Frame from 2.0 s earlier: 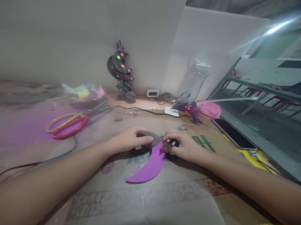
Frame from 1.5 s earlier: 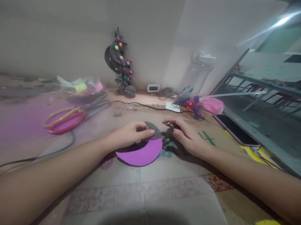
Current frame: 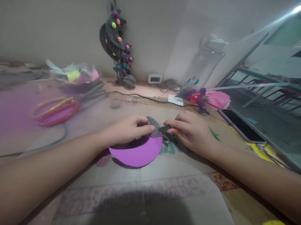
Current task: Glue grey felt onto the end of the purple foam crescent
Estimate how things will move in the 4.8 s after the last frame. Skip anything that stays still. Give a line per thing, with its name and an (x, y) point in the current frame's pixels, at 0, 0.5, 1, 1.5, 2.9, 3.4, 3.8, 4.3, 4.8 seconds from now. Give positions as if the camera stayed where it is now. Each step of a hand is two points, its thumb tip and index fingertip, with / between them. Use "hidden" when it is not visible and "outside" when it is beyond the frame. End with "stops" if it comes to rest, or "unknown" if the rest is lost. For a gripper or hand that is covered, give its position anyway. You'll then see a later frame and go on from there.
small dark thread snips: (166, 129) (166, 129) (167, 128) (166, 129) (165, 129) (165, 130) (169, 126) (168, 128) (175, 115)
right hand: (168, 130)/(164, 125) (168, 130)/(165, 127) (169, 130)/(166, 125) (169, 131)/(165, 125) (168, 131)/(165, 126) (168, 131)/(164, 127) (171, 129)/(168, 125) (171, 129)/(167, 125) (178, 118)/(173, 115)

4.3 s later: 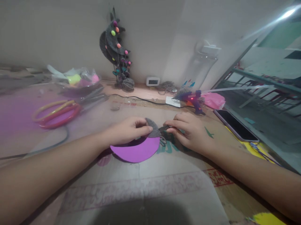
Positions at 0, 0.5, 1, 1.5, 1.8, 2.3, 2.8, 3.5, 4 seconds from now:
small dark thread snips: (165, 128) (171, 116) (166, 125) (167, 127) (166, 128) stops
right hand: (167, 130)/(164, 126) (174, 119)/(170, 116) (170, 127)/(166, 125) (170, 129)/(166, 126) (169, 130)/(165, 126) (169, 131)/(165, 127) (170, 129)/(165, 126) (168, 130)/(164, 128) (167, 130)/(163, 128)

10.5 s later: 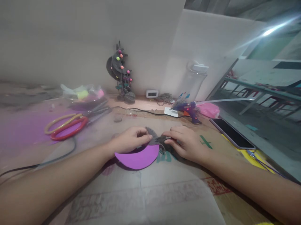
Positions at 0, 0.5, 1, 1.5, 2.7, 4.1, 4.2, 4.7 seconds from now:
small dark thread snips: (163, 139) (163, 137) (165, 134) (165, 138) (166, 136) (163, 140) (163, 140) (165, 136)
right hand: (166, 141)/(163, 138) (166, 138)/(164, 137) (156, 136)/(159, 138) (158, 142)/(161, 144) (158, 140)/(161, 142) (166, 142)/(162, 137) (166, 142)/(163, 137) (167, 138)/(163, 134)

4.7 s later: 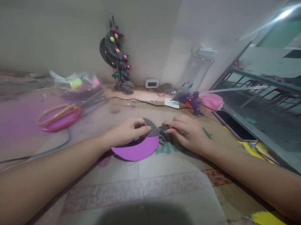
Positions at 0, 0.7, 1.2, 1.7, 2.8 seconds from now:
purple foam crescent with grey felt end: (143, 149) (143, 150) (143, 148) (143, 148) (146, 143)
small dark thread snips: (165, 128) (162, 131) (164, 128) (164, 129) (172, 128)
right hand: (167, 130)/(163, 126) (165, 132)/(161, 128) (168, 130)/(163, 126) (167, 130)/(163, 127) (165, 130)/(164, 134)

